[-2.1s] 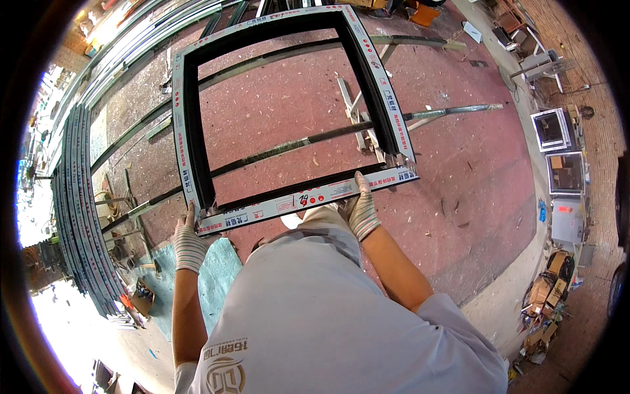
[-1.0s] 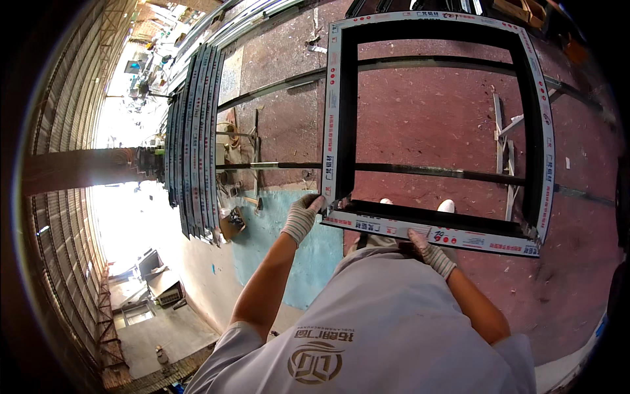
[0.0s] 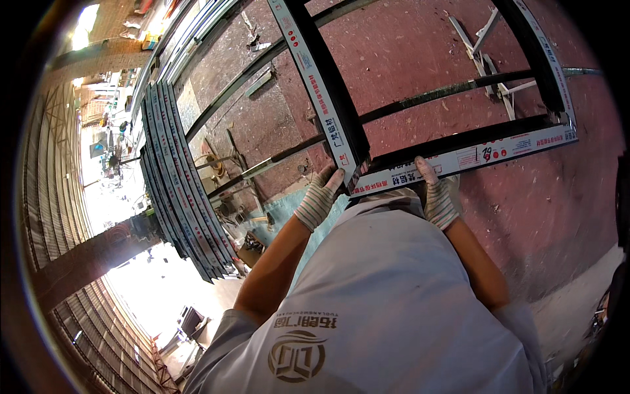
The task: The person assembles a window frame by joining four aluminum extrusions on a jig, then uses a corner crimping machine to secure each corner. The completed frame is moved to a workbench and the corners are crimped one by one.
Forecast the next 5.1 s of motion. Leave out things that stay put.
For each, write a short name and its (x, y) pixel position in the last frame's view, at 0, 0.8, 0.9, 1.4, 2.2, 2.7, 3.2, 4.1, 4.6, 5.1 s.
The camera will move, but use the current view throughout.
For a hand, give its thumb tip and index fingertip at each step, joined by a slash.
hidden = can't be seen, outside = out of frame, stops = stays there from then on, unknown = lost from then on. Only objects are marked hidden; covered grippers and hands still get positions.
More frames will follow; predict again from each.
black aluminum window frame with white printed film: (423, 74) (422, 74) (427, 77) (421, 76) (450, 50) (458, 40) (469, 34) (469, 36) stops
left hand: (339, 170)/(346, 164) (344, 127)/(355, 142) (347, 128)/(356, 142) (350, 135)/(357, 140) (382, 101)/(352, 60) (532, 105)/(562, 89) (547, 110)/(566, 100) (546, 110)/(565, 102) (535, 98)/(557, 74) (529, 84)/(543, 58)
right hand: (418, 158)/(413, 158) (375, 177)/(366, 169) (378, 179)/(365, 165) (373, 176)/(364, 168) (514, 150)/(496, 151) (557, 135)/(553, 130) (557, 129)/(552, 127) (559, 129)/(554, 126) (562, 127)/(553, 123) (551, 124)/(544, 114)

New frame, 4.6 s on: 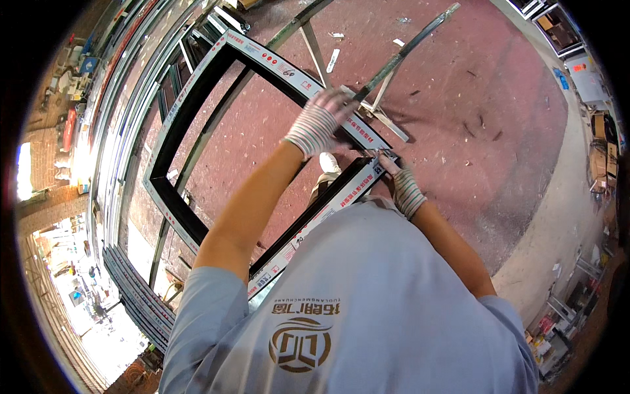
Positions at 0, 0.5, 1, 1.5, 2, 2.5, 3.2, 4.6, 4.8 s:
black aluminum window frame with white printed film: (258, 156) (257, 157) (258, 153) (257, 154) (255, 156) (260, 155) (264, 162) (252, 156) (288, 113)
left hand: (346, 145)/(357, 102) (338, 134)/(340, 96) (359, 151)/(371, 119) (363, 151)/(370, 118) (364, 152)/(369, 118) (337, 139)/(335, 100) (342, 143)/(344, 104) (213, 225)/(202, 220) (219, 195)/(204, 188)
right hand: (379, 155)/(376, 151) (367, 161)/(363, 151) (365, 161)/(363, 154) (383, 153)/(381, 149) (394, 148)/(386, 145) (395, 156)/(376, 147) (397, 144)/(377, 140) (355, 94)/(377, 74) (429, 106)/(451, 98)

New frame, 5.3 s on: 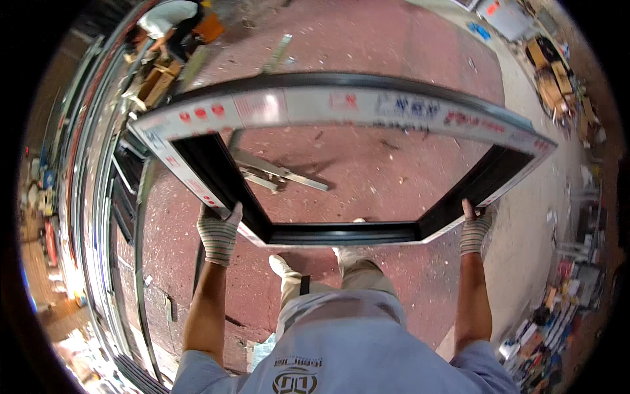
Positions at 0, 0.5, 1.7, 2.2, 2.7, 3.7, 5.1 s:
black aluminum window frame with white printed film: (345, 167) (390, 187) (383, 185) (387, 172) (438, 153) (482, 37) (522, 17)
left hand: (237, 202)/(225, 195) (316, 153)/(321, 152) (324, 160)/(322, 157) (335, 150)/(325, 147) (400, 98)/(376, 98) (467, 1)/(454, 1) outside
right hand: (463, 197)/(475, 202) (454, 222)/(453, 222) (435, 216)/(431, 214) (425, 204)/(431, 207) (476, 197)/(476, 214) (518, 88)/(514, 104) (543, 47)/(543, 52)

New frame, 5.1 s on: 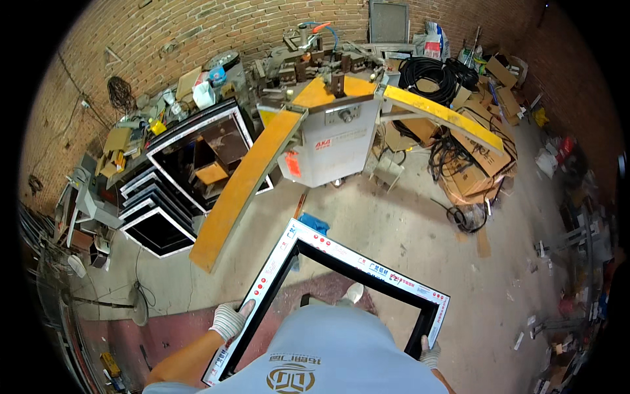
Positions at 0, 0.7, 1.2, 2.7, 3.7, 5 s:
black aluminum window frame with white printed film: (330, 320) (366, 172) (353, 112) (358, 124) (341, 107) (341, 102)
left hand: (253, 303)/(242, 307) (288, 157)/(282, 169) (302, 98)/(290, 105) (286, 158)/(274, 129) (322, 92)/(310, 92) (324, 93)/(313, 97)
right hand: (424, 335)/(426, 336) (464, 204)/(458, 215) (454, 142)/(448, 154) (431, 127)/(440, 140) (348, 90)/(354, 86) (351, 94)/(359, 89)

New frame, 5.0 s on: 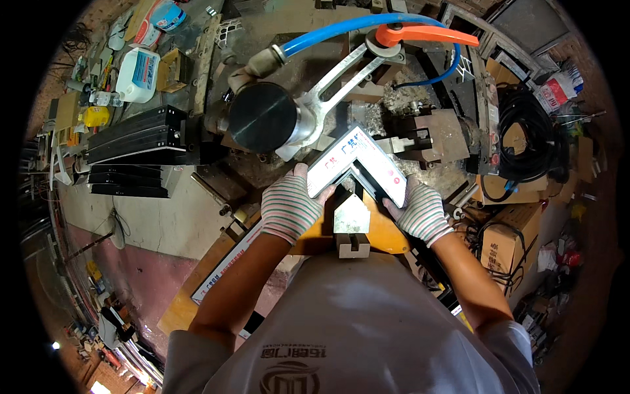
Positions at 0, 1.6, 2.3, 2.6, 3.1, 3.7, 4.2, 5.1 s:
black aluminum window frame with white printed film: (345, 241) (343, 262) (347, 262) (346, 259) (349, 257) (346, 258) (340, 249) (340, 247)
left hand: (329, 189)/(303, 179) (315, 198)/(298, 162) (310, 198)/(288, 176) (311, 198)/(288, 176) (312, 195)/(290, 175) (310, 193)/(286, 168) (297, 192)/(283, 162) (301, 191)/(283, 167)
right hand: (385, 202)/(410, 188) (393, 211)/(406, 165) (395, 213)/(395, 184) (397, 213)/(396, 181) (396, 210)/(394, 171) (395, 207)/(393, 173) (387, 209)/(384, 170) (384, 208)/(382, 180)

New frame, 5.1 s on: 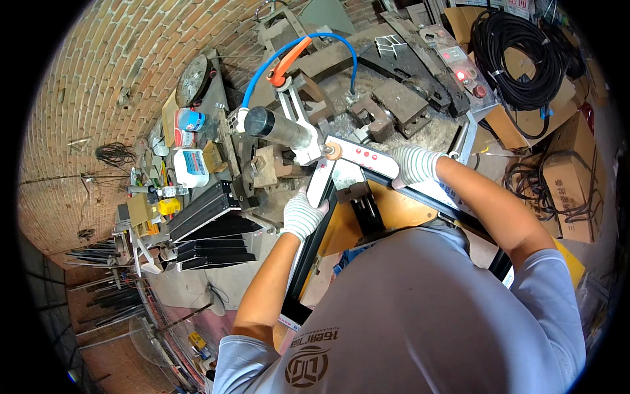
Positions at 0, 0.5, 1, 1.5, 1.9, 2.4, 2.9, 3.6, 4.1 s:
black aluminum window frame with white printed film: (374, 236) (375, 236) (375, 233) (373, 231) (383, 238) (387, 234) (375, 239) (369, 250) (386, 273)
swing clamp arm with pneumatic cylinder and orange lever: (290, 128) (290, 128) (290, 128) (290, 128) (290, 128) (259, 135) stops
left hand: (326, 202)/(310, 191) (326, 203)/(311, 192) (327, 203)/(312, 194) (329, 200)/(309, 185) (314, 162)/(285, 151) (252, 127)/(235, 132) (262, 213)/(239, 202) (313, 335)/(323, 330) (270, 300)/(279, 302)
right hand: (395, 189)/(388, 167) (394, 188)/(388, 167) (395, 189)/(387, 166) (396, 185)/(387, 157) (405, 183)/(415, 158) (404, 183)/(414, 155) (404, 182)/(412, 155) (410, 170)/(417, 150) (524, 229)/(516, 241)

